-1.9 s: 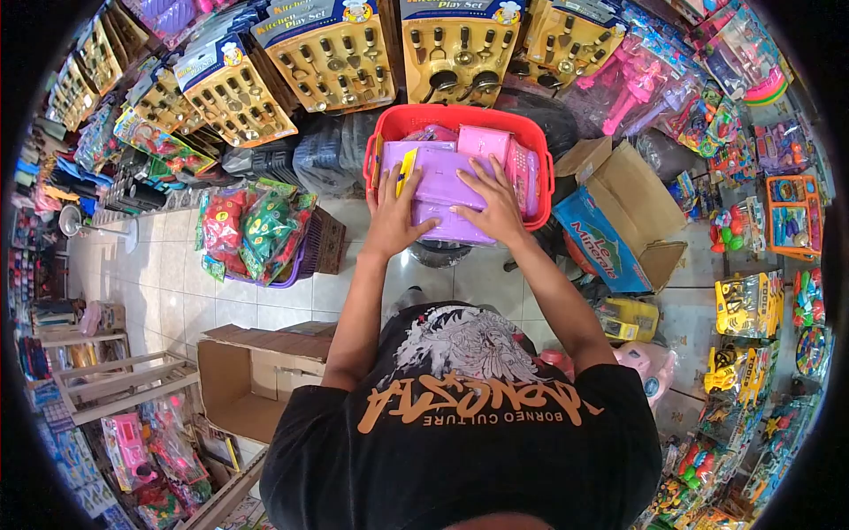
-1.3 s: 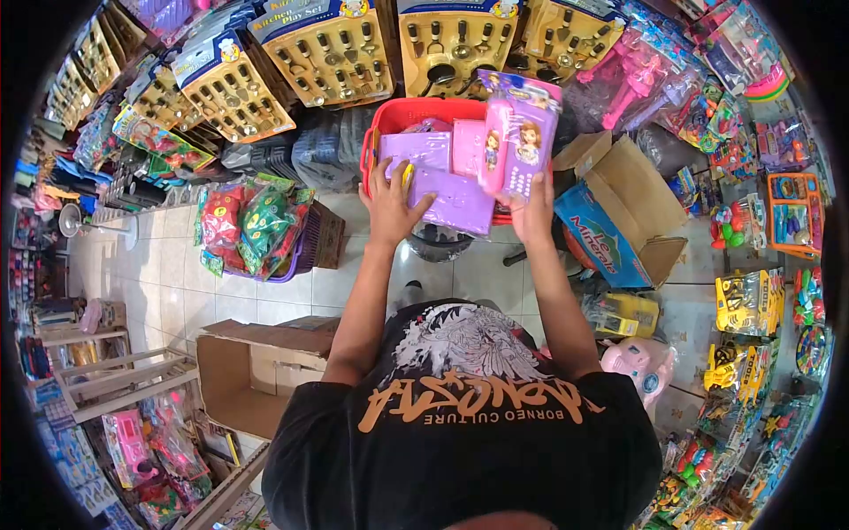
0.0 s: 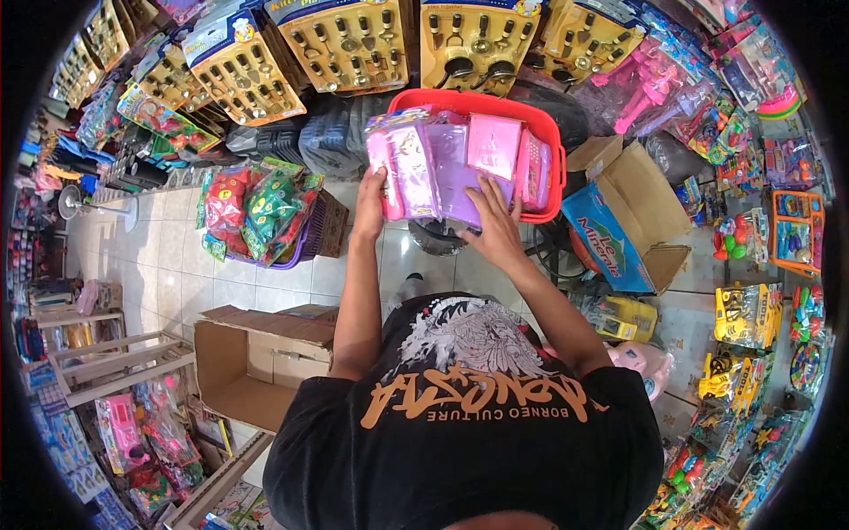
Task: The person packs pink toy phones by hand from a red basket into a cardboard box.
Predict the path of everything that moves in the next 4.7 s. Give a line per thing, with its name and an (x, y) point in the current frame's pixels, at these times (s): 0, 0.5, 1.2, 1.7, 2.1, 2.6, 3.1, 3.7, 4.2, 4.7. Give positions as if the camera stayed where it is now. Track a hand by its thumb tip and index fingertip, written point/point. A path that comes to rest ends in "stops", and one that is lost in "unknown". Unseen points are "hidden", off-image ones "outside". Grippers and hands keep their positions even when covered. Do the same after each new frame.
purple toy phone with pink handset: (403, 170) (356, 165) (425, 167) hidden hidden hidden hidden hidden hidden hidden
purple toy phone with pink handset: (462, 193) (501, 152) (478, 172) (456, 159) (473, 155) (488, 154) (481, 155) (478, 154) (481, 142) (635, 201)
pink toy phone with purple handset: (535, 172) (535, 172) (535, 172) (535, 172) (532, 168) (534, 164) (533, 165) (554, 153) (514, 156) (629, 230)
left hand: (380, 168)/(391, 161) (333, 177)/(341, 163) (441, 186)/(422, 155) (442, 178)/(431, 152) (451, 167)/(443, 146) (459, 159)/(446, 144) (453, 157)/(440, 145) (460, 156)/(454, 146) (491, 164)/(475, 146) (609, 224)/(591, 182)
right hand: (465, 231)/(470, 189) (516, 180)/(522, 160) (510, 183)/(498, 173) (491, 177)/(480, 170) (532, 182)/(555, 174) (517, 186)/(531, 165) (519, 175)/(549, 160) (541, 164)/(557, 147) (514, 182)/(536, 148) (631, 240)/(659, 216)

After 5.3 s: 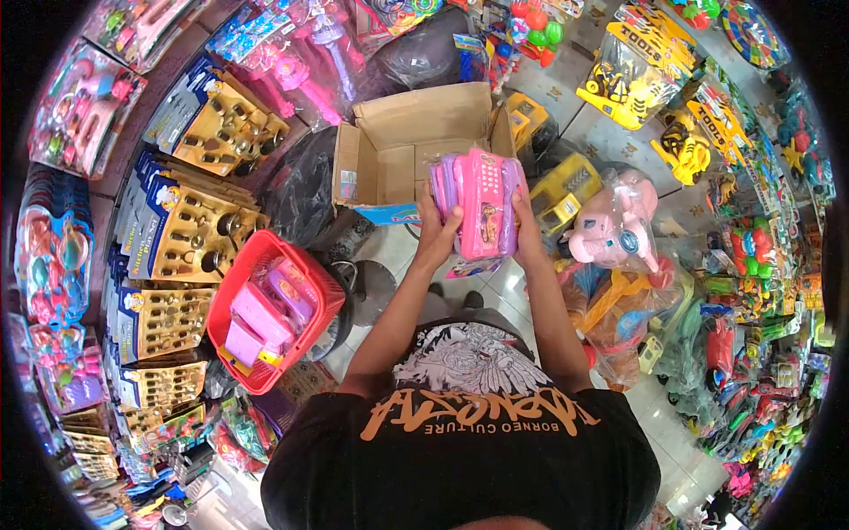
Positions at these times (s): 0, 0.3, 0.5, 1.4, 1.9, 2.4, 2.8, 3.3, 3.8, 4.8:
pink toy phone with purple handset: (487, 203) (470, 150) (459, 121) (475, 180) (481, 179) (481, 174) stops
left hand: (456, 203)/(426, 180) (447, 142)/(434, 135) (445, 113)/(442, 114) (472, 184)/(465, 177) (474, 172)/(482, 181) (479, 169)/(473, 169) (476, 161)/(458, 165) (467, 216)/(470, 215) (428, 330)/(425, 326) (281, 378)/(293, 367)
right hand: (517, 191)/(514, 171) (494, 141)/(483, 140) (476, 104)/(471, 107) (480, 165)/(501, 166) (477, 178)/(502, 173) (474, 178)/(498, 165) (476, 170)/(489, 160) (497, 249)/(496, 242) (493, 339)/(491, 339) (284, 332)/(283, 320)

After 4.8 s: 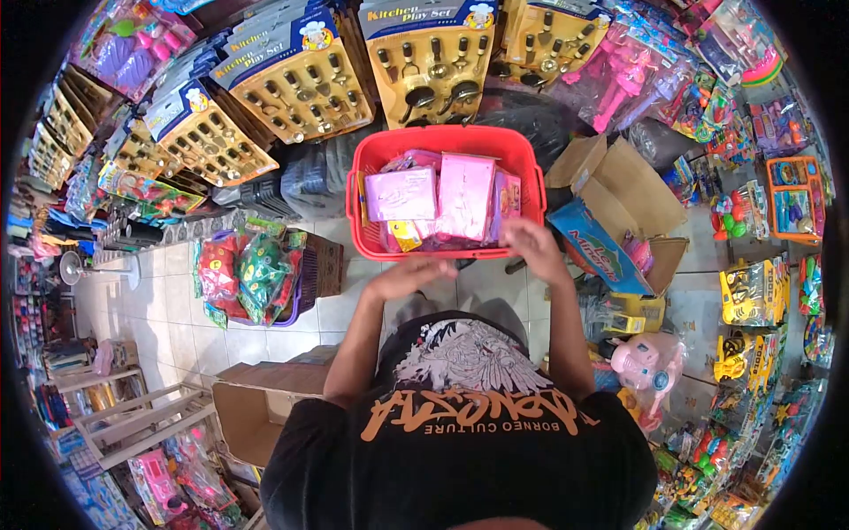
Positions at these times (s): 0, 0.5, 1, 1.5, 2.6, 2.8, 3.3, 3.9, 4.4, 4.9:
pink toy phone with purple handset: (466, 196) (475, 196) (486, 181) (446, 187) (451, 188) (442, 188) (422, 192) hidden hidden hidden
pink toy phone with purple handset: (505, 203) (504, 203) (502, 204) (501, 205) (498, 179) (466, 182) (453, 187) (385, 207) (349, 235) (395, 215)
purple toy phone with pink handset: (401, 195) (401, 195) (401, 195) (401, 195) (401, 195) (401, 195) (401, 195) (426, 189) (416, 190) (441, 195)
left hand: (444, 269)/(454, 268) (450, 215)/(449, 190) (496, 196)/(480, 163) (428, 179)/(445, 184) (438, 185)/(440, 175) (454, 192)/(445, 172) (423, 185)/(425, 171) (370, 220)/(372, 199) (330, 248)/(336, 230) (385, 221)/(376, 209)
right hand: (507, 238)/(503, 225) (484, 191)/(493, 186) (506, 182)/(507, 166) (504, 197)/(506, 187) (509, 178)/(513, 164) (475, 189)/(489, 164) (464, 188)/(466, 168) (420, 177)/(412, 165) (410, 181)/(425, 168) (427, 233)/(459, 216)

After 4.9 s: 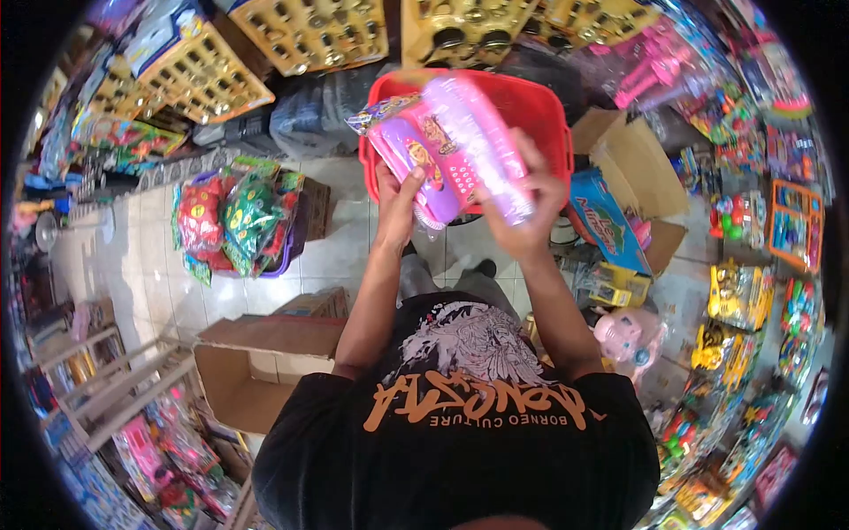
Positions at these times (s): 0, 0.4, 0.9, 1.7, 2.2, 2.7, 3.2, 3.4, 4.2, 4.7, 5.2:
pink toy phone with purple handset: hidden hidden (641, 283) (674, 235) hidden hidden hidden hidden hidden hidden hidden
pink toy phone with purple handset: (424, 162) (544, 224) (641, 291) (675, 240) hidden hidden hidden hidden hidden hidden hidden
purple toy phone with pink handset: (480, 146) (566, 209) (648, 298) (680, 253) (633, 209) (612, 215) (612, 218) (606, 223) (626, 223) (629, 215) (629, 215)
left hand: (417, 167)/(400, 152) (536, 208)/(535, 181) (633, 292)/(624, 263) (683, 226)/(670, 221) (639, 181)/(638, 192) (618, 187)/(615, 201) (629, 212)/(612, 193) (626, 215)/(608, 193) (644, 210)/(623, 187) (558, 299)/(548, 285) (469, 294)/(472, 286)
right hand: (480, 189)/(525, 176) (567, 298)/(605, 236) (640, 339)/(684, 310) (690, 264)/(690, 253) (644, 213)/(647, 213) (623, 213)/(627, 219) (628, 221)/(634, 222) (641, 234)/(653, 233) (665, 241)/(665, 241) (542, 319)/(536, 311) (529, 331)/(521, 330)

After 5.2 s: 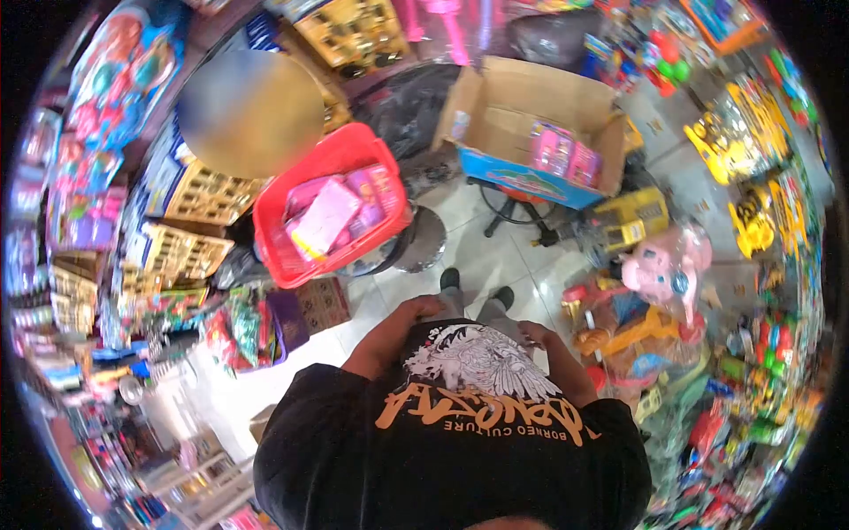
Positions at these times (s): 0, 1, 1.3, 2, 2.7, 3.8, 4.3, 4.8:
pink toy phone with yellow header card: (326, 217) (330, 218) (335, 221) (288, 184) (278, 241) (291, 234) (292, 233) hidden
purple toy phone with pink handset: hidden hidden hidden (306, 226) (333, 219) (298, 211) (302, 220) (314, 218)
left hand: (441, 315)/(446, 306) (309, 232)/(296, 216) (309, 234)/(299, 222) (279, 218)/(259, 206) (259, 243)/(267, 234) (267, 238)/(277, 226) (285, 227)/(288, 216) (293, 223)/(296, 215)
right hand: (515, 324)/(514, 325) (328, 205)/(338, 171) (333, 209)/(338, 185) (298, 195)/(300, 170) (315, 208)/(324, 192) (295, 221)/(298, 187) (296, 220)/(302, 184) (319, 194)/(333, 171)

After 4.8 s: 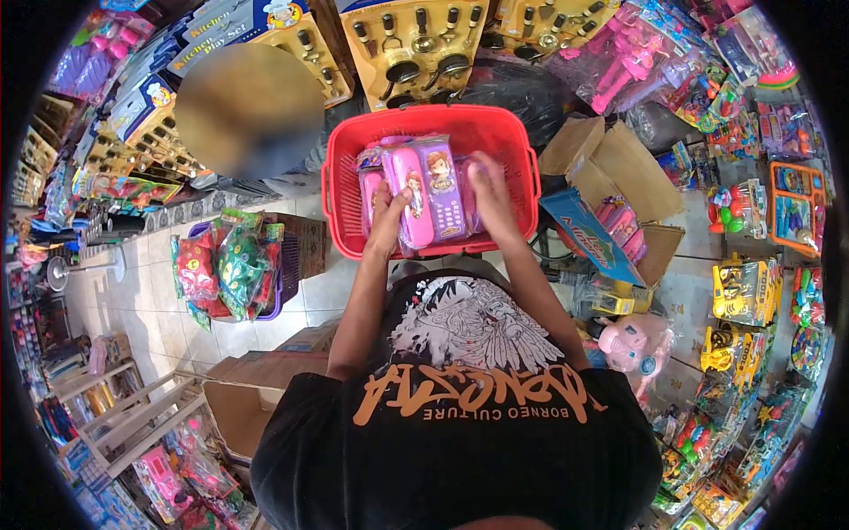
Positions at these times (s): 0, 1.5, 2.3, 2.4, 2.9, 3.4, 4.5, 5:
pink toy phone with yellow header card: hidden (449, 225) (619, 298) (624, 298) hidden hidden hidden hidden
purple toy phone with pink handset: (428, 193) (468, 235) (617, 306) (620, 305) hidden hidden hidden hidden
pink toy phone with purple handset: (487, 189) (502, 234) (636, 319) (638, 320) (658, 255) (627, 186) (588, 209) (585, 209)
left hand: (407, 189)/(399, 174) (468, 233)/(449, 205) (625, 315)/(616, 267) (629, 313)/(619, 269) (646, 241)/(635, 227) (618, 165)/(607, 173) (593, 196)/(585, 204) (592, 192)/(571, 176)
right hand: (461, 175)/(475, 153) (517, 254)/(537, 208) (638, 333)/(640, 312) (642, 331)/(642, 313) (670, 265)/(664, 253) (641, 185)/(631, 184) (627, 224)/(633, 227) (633, 235)/(636, 237)

